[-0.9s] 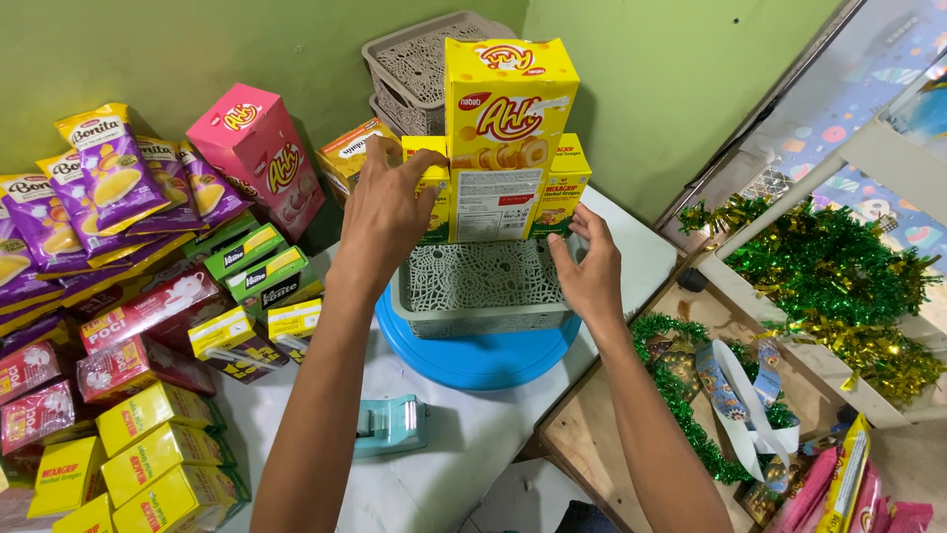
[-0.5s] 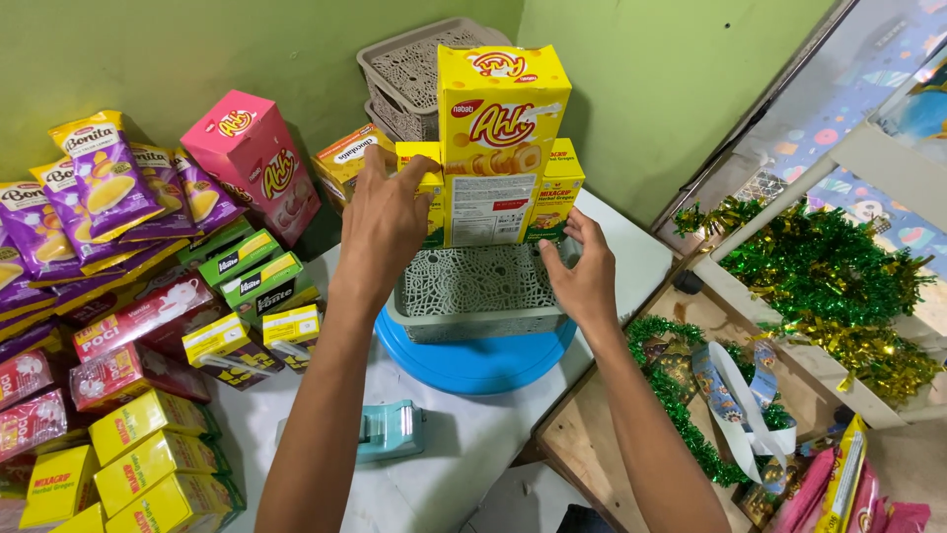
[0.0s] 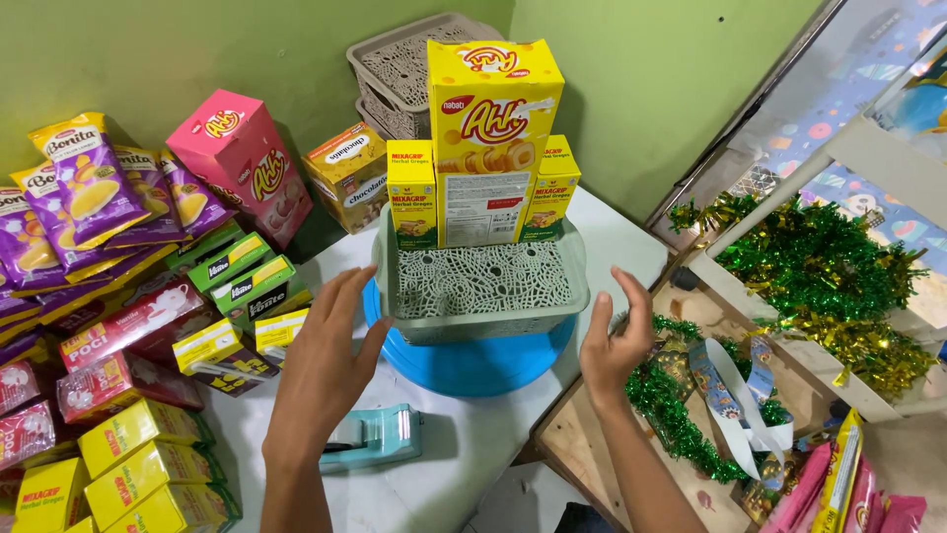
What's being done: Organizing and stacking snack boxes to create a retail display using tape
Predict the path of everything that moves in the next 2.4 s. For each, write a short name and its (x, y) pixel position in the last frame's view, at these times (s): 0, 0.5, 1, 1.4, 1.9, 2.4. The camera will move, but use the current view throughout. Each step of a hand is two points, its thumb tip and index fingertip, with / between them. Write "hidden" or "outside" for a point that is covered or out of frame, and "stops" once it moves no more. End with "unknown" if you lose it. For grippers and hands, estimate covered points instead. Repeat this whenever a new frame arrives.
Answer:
left hand: (388, 322)/(374, 269) (345, 394)/(381, 350) (356, 394)/(398, 364) (368, 389)/(397, 360) (365, 383)/(394, 355) (348, 323)/(372, 282)
right hand: (607, 294)/(617, 273) (573, 335)/(583, 309) (574, 335)/(579, 313) (576, 331)/(575, 320) (587, 329)/(580, 314) (591, 332)/(588, 318)

